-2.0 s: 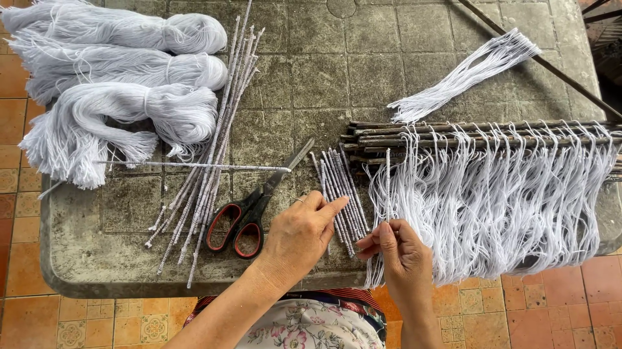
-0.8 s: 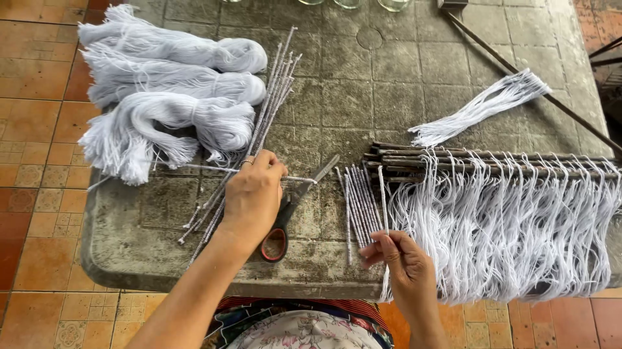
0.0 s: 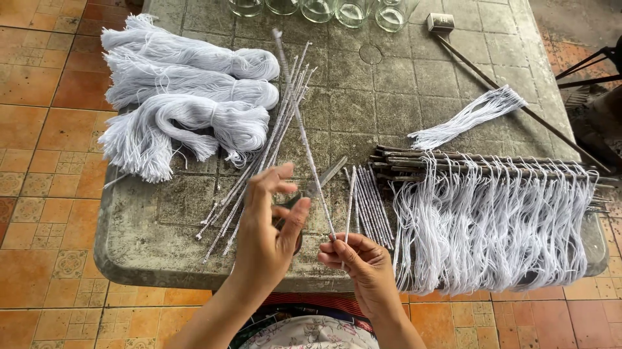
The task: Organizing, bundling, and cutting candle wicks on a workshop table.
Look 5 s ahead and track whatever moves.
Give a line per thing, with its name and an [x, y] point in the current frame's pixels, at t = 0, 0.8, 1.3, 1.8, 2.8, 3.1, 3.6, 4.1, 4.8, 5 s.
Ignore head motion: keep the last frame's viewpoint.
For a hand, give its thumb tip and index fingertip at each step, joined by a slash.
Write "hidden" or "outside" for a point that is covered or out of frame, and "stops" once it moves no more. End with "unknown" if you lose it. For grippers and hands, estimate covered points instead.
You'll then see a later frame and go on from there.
short waxed wick: [349, 215] [357, 226] [349, 221] [339, 234] [357, 219] [356, 222] [337, 257] [333, 257] stops
waxed wick: [309, 155] [287, 153] [281, 152] [324, 159] [369, 168] [365, 179] [324, 221] [318, 223] [312, 226] [313, 226]
left hand: [309, 201]/[291, 166] [321, 214]/[324, 202] [323, 218]/[321, 205] [326, 231]/[333, 214] [352, 270]/[349, 210] [361, 286]/[354, 211] [303, 207]/[307, 208] [296, 215]/[302, 209] [295, 213]/[294, 211] [294, 213]/[294, 214]
right hand: [341, 248]/[336, 238] [335, 256]/[340, 241] [335, 252]/[335, 239] [334, 260]/[326, 261] [354, 240]/[340, 231] [355, 253]/[336, 244] [344, 288]/[325, 286] stops

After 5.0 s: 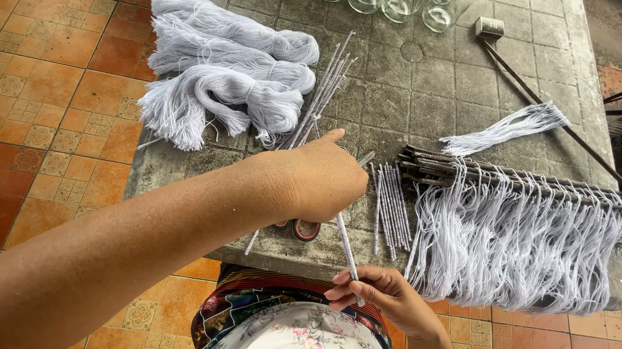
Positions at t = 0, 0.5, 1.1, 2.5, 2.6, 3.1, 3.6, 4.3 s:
red and black scissors: [311, 219] [311, 219] [294, 215] [306, 207] [303, 206] [316, 194] stops
short waxed wick: [348, 254] [378, 228] [401, 206] [368, 221] [389, 199] [400, 200] [392, 205] [377, 229]
waxed wick: [339, 218] [383, 183] [386, 168] [361, 220] [382, 195] [408, 195] [406, 199] [391, 219]
left hand: [322, 203]/[321, 204] [355, 172]/[376, 160] [305, 247]/[302, 228] [301, 238]/[301, 235] [303, 234]/[301, 238] [365, 235]/[363, 224] [370, 257]/[367, 256] [379, 230]/[382, 220]
right hand: [355, 286]/[337, 282] [374, 257]/[360, 246] [403, 235]/[402, 208] [408, 233]/[387, 215] [421, 229]/[407, 211] [393, 229]/[376, 213] [378, 247]/[363, 233] [372, 262]/[354, 248]

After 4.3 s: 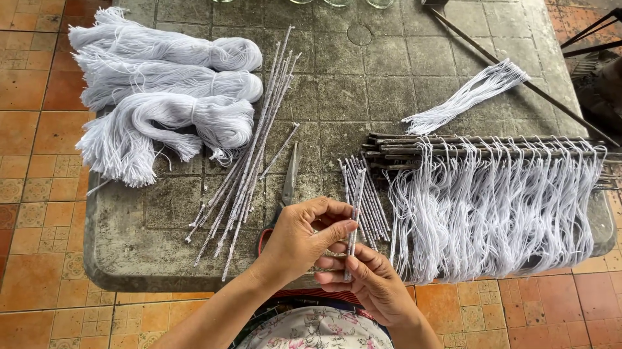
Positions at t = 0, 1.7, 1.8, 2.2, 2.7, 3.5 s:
short waxed wick: [355, 225] hidden hidden [400, 203] [392, 204] [389, 204]
waxed wick: [353, 223] [344, 194] [344, 195] [342, 194] [349, 198] [349, 198]
left hand: [351, 230]/[354, 218] [330, 213]/[350, 203] [333, 214]/[349, 206] [335, 216]/[352, 203] [338, 216]/[357, 200] [347, 214]/[367, 197]

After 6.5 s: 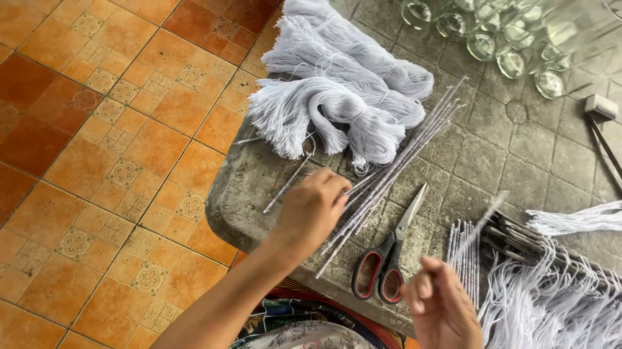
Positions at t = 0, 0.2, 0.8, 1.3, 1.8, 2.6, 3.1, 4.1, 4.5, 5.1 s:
short waxed wick: [471, 238] [437, 241] [386, 190] [426, 241] [421, 232] [429, 248] [431, 245] [425, 283] [414, 288] [412, 288]
waxed wick: hidden hidden hidden [413, 165] [422, 194] [428, 195] [453, 208] [429, 244] [415, 255] [413, 256]
left hand: [340, 197]/[344, 187] [357, 198]/[363, 173] [375, 212]/[380, 184] [416, 289]/[426, 255] [410, 252]/[412, 241] [435, 239]/[434, 233] [448, 260]/[445, 220] [420, 224]/[420, 225] [410, 238]/[403, 240] [408, 235]/[403, 238]
right hand: [448, 275]/[426, 268] [423, 259]/[410, 240] [412, 197]/[398, 197] [422, 173]/[418, 176] [412, 260]/[401, 247] [422, 276]/[406, 251] [422, 275]/[406, 255] [428, 319]/[409, 306] [421, 326]/[402, 316] [418, 324]/[400, 315]

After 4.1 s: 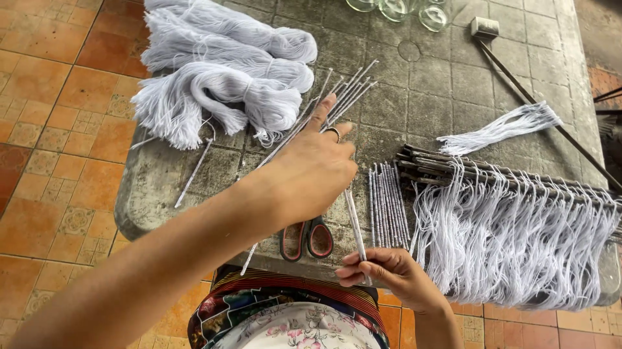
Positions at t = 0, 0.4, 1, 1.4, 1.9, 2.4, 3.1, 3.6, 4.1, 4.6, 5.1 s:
red and black scissors: [309, 221] [309, 221] [309, 221] [309, 221] [309, 221] [309, 221] [310, 226] [321, 204] [306, 217] [339, 195] [339, 195]
short waxed wick: [358, 233] [350, 241] [349, 242] [348, 241] [349, 238] [381, 207] [410, 186] [391, 200] [404, 183] [385, 195] [378, 213]
waxed wick: [347, 194] [338, 208] [337, 210] [336, 210] [336, 206] [383, 167] [398, 149] [366, 179] [402, 178] [389, 192] [376, 213]
left hand: [328, 177]/[331, 178] [322, 192]/[318, 196] [323, 191]/[321, 194] [322, 191]/[316, 201] [320, 188]/[315, 199] [337, 175]/[336, 166] [313, 256]/[321, 252] [318, 241]/[313, 239] [315, 243]/[297, 233] [366, 251]/[358, 240] [381, 265]/[359, 236]
right hand: [365, 265]/[348, 259] [362, 274]/[345, 271] [359, 273]/[344, 270] [360, 273]/[344, 270] [361, 269]/[345, 266] [376, 232]/[365, 221] [407, 211]/[408, 190] [408, 223]/[399, 204] [399, 219]/[389, 209] [377, 227]/[361, 217] [367, 253]/[356, 237]

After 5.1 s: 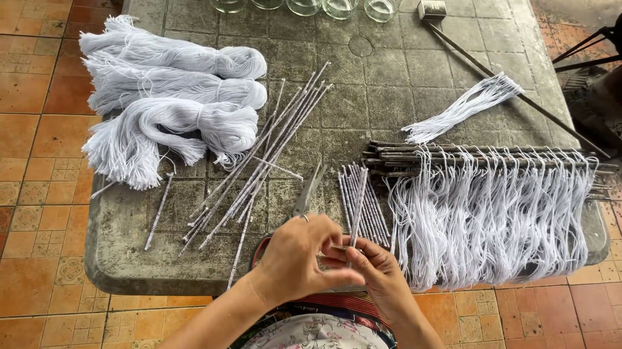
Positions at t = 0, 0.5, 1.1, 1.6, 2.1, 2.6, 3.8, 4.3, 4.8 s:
short waxed wick: [358, 213] [355, 222] [358, 213] [382, 218] [404, 225] [386, 209] [335, 211] [342, 215] [337, 212]
waxed wick: [356, 213] [355, 220] [357, 213] [341, 223] [339, 216] stops
short wick piece with knotted tip: [277, 168] [277, 168] [277, 168] [277, 168] [277, 168] [273, 167] [164, 215] stops
left hand: [361, 269]/[337, 243] [357, 237]/[357, 210] [359, 273]/[353, 202] [340, 223]/[340, 221] [338, 219]/[333, 199] [281, 168]/[296, 169] [165, 229]/[153, 217] [228, 200]/[219, 176] [258, 226]/[253, 197]
right hand: [352, 255]/[340, 240] [351, 255]/[338, 247] [353, 251]/[340, 236] [373, 244]/[356, 238] [402, 240]/[387, 245] [380, 233]/[366, 245] [330, 237]/[315, 238] [336, 237]/[318, 242] [330, 236]/[313, 241]

